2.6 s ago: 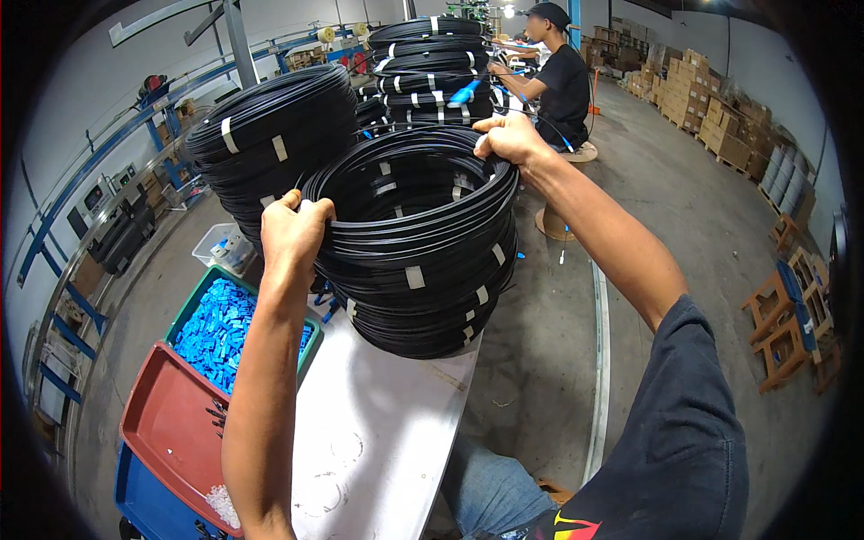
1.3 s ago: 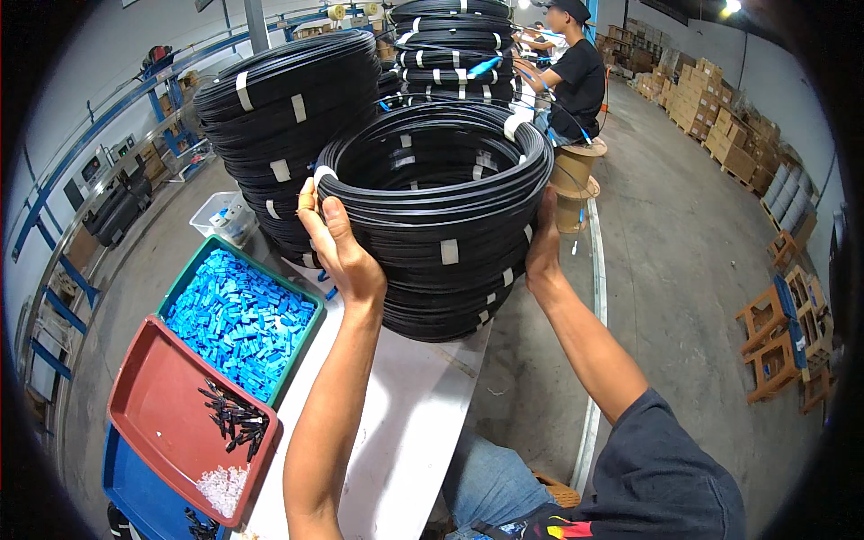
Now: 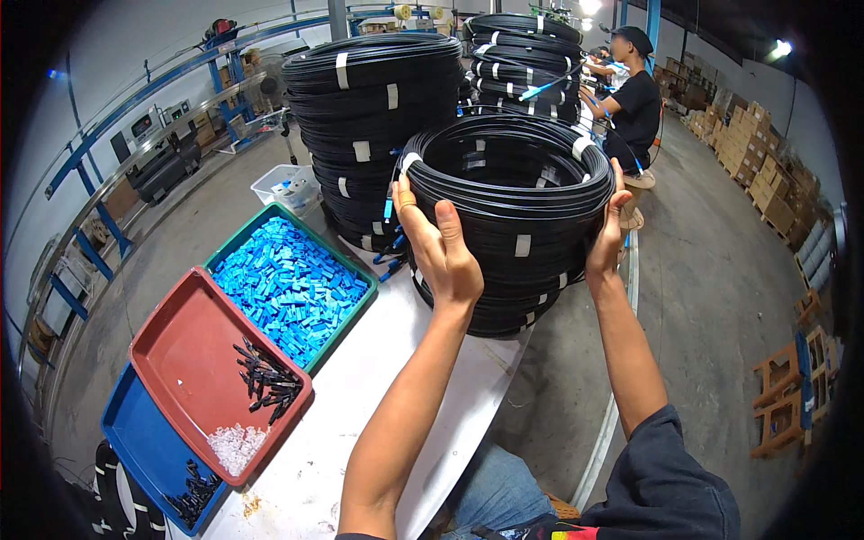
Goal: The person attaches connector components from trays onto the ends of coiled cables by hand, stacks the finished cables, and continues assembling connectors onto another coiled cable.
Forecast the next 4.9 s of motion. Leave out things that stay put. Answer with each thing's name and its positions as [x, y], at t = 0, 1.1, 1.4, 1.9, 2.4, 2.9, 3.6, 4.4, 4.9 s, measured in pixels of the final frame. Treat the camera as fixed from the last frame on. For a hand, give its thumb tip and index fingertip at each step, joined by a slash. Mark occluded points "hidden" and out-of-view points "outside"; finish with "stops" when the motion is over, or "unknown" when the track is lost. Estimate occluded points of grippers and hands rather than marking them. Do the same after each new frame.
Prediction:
black cable coil with blue connectors: [505, 170] [506, 169] [513, 170] [491, 206] stops
black taped cable coil: [128, 493] [128, 493] [128, 493] [128, 493] [128, 493] [129, 491] [114, 497] outside [389, 535]
right hand: [638, 193]/[616, 159] [611, 215]/[614, 183] [613, 221]/[615, 185] [504, 367]/[524, 291] [206, 515]/[196, 501] [110, 454]/[93, 425] [88, 451]/[87, 438] [429, 537]/[429, 531] outside

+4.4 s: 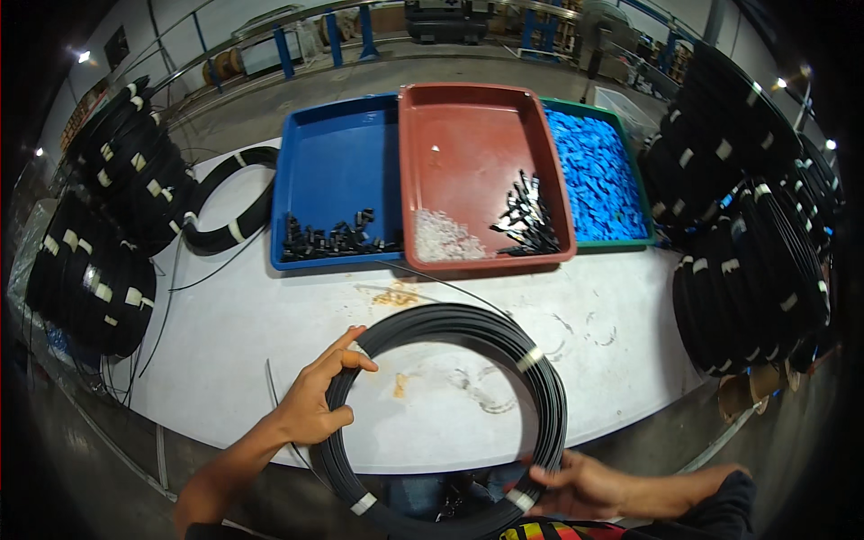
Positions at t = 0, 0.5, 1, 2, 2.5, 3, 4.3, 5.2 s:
black taped cable coil: [445, 420] [485, 436] [483, 432] [516, 410] [521, 400] stops
small black connector boot: hidden hidden hidden hidden hidden hidden [341, 219] [489, 281]
left hand: [347, 406]/[377, 365] [426, 378]/[491, 345] [440, 371]/[496, 344] [450, 391]/[501, 369] [374, 271]/[379, 262] [327, 233]/[332, 220] [341, 222]/[342, 216] [489, 290]/[489, 276]
right hand: [530, 468]/[519, 463] outside [620, 396]/[620, 369] [538, 286]/[538, 287] [504, 303]/[500, 294] [503, 308]/[502, 297] [501, 298]/[495, 287] [539, 280]/[544, 275]

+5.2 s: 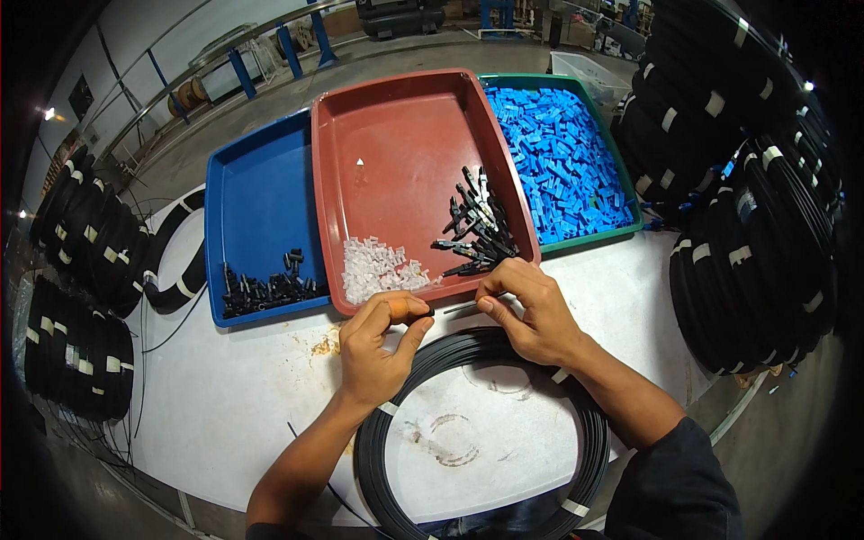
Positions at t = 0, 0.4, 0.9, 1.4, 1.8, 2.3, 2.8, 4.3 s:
small black connector boot: hidden hidden hidden hidden hidden [253, 260] [417, 381] [454, 322]
left hand: [426, 324]/[422, 309] [434, 327]/[430, 317] [330, 317]/[333, 311] [256, 286]/[260, 271] [264, 285]/[275, 271] [256, 269]/[253, 256] [396, 383]/[406, 355] [450, 331]/[446, 315]
right hand: [482, 304]/[488, 298] [479, 309]/[486, 306] [494, 319]/[492, 316] [494, 342]/[482, 336] [501, 339]/[488, 335] [495, 334]/[487, 328] [470, 301]/[471, 306] [505, 318]/[504, 314]

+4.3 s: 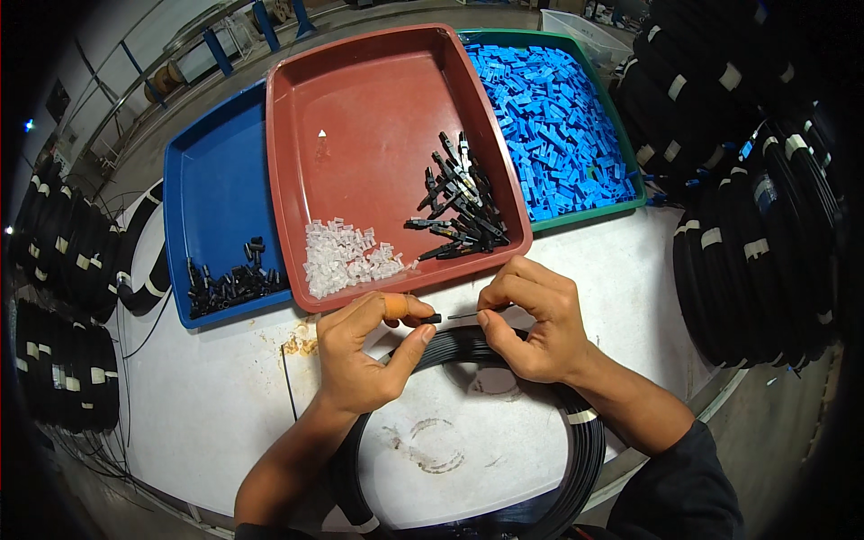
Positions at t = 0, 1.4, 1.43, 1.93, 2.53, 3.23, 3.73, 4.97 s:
black taped cable coil: [467, 437] [468, 446] [468, 445] [469, 444] [473, 438] [473, 426] stops
small black connector boot: [431, 319] [449, 329] [449, 328] [448, 332] [447, 339] hidden hidden hidden
left hand: [427, 328]/[421, 311] [441, 336]/[435, 333] [442, 336]/[436, 333] [443, 338]/[437, 335] [436, 350]/[438, 335] [426, 263]/[424, 249] [447, 216]/[460, 203] [439, 154]/[453, 136]
right hand: [491, 313]/[489, 309] [460, 345]/[457, 318] [461, 344]/[458, 320] [462, 343]/[455, 325] [468, 352]/[459, 333] stops

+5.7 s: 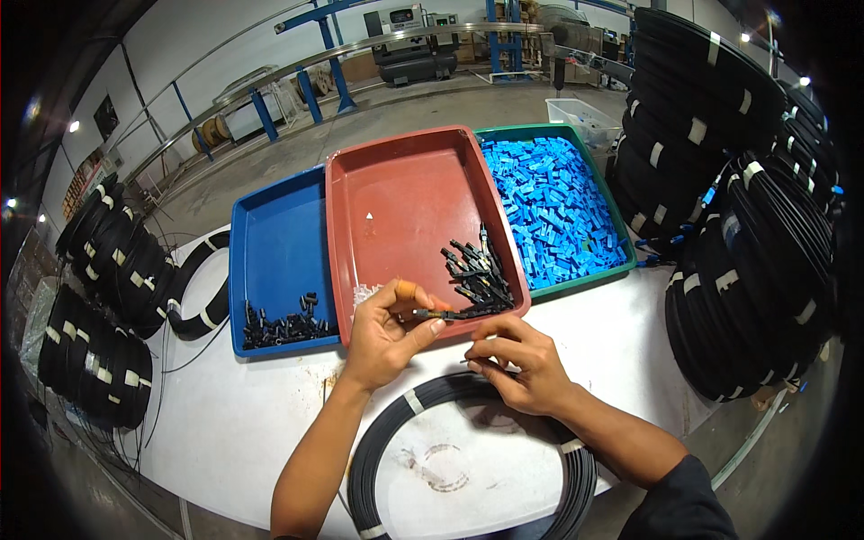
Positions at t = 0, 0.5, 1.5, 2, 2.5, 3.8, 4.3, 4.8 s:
long black connector body: [432, 315] [447, 350] [451, 357] [456, 366] [448, 354] [457, 363] [445, 360] [448, 365]
left hand: [440, 324]/[429, 306] [449, 359]/[437, 344] [460, 351]/[465, 334] [454, 354]/[462, 339] [454, 359]/[429, 326] [468, 371]/[460, 346] [458, 367]/[441, 356] [461, 375]/[441, 364]
right hand: [475, 363]/[470, 355] [472, 366]/[468, 356] [482, 358]/[476, 348] [478, 365]/[473, 357] [494, 346]/[486, 337] [478, 363]/[483, 358] stops

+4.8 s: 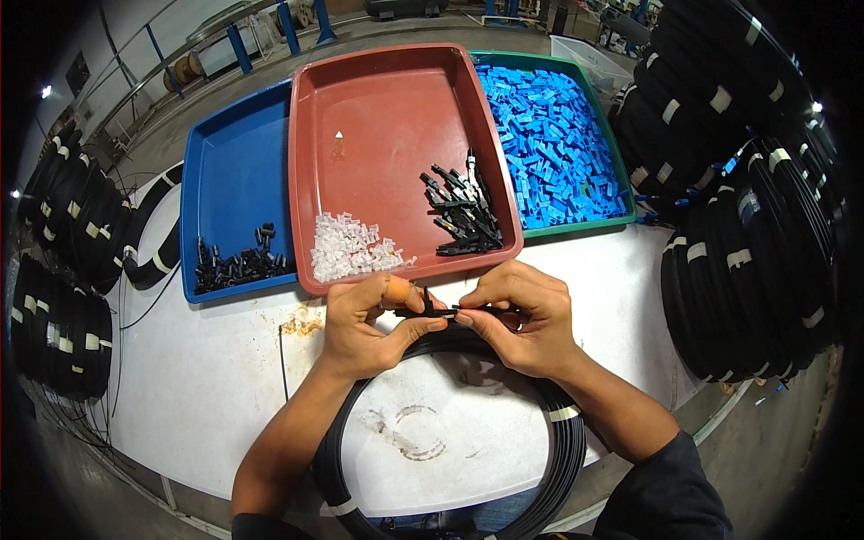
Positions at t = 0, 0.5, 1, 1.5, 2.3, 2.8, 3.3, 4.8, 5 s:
small black connector boot: hidden hidden hidden hidden hidden hidden [468, 321] [460, 305] [461, 311]
long black connector body: [425, 313] [424, 309] [427, 319] [424, 324] [442, 310] [442, 313] [444, 325] [434, 306] [445, 312]
left hand: [440, 326]/[417, 313] [439, 320]/[418, 294] [442, 328]/[422, 310] [444, 333]/[429, 314] [445, 316]/[441, 303] [443, 316]/[443, 312] [444, 331]/[448, 319] [437, 318]/[433, 297] [439, 316]/[435, 306]
right hand: [464, 313]/[465, 303] [461, 319]/[462, 305] [460, 328]/[458, 312] [460, 324]/[463, 317] [462, 315]/[466, 307] [462, 318]/[466, 311] [462, 326]/[468, 323] [478, 312]/[470, 298] [474, 308]/[471, 298]

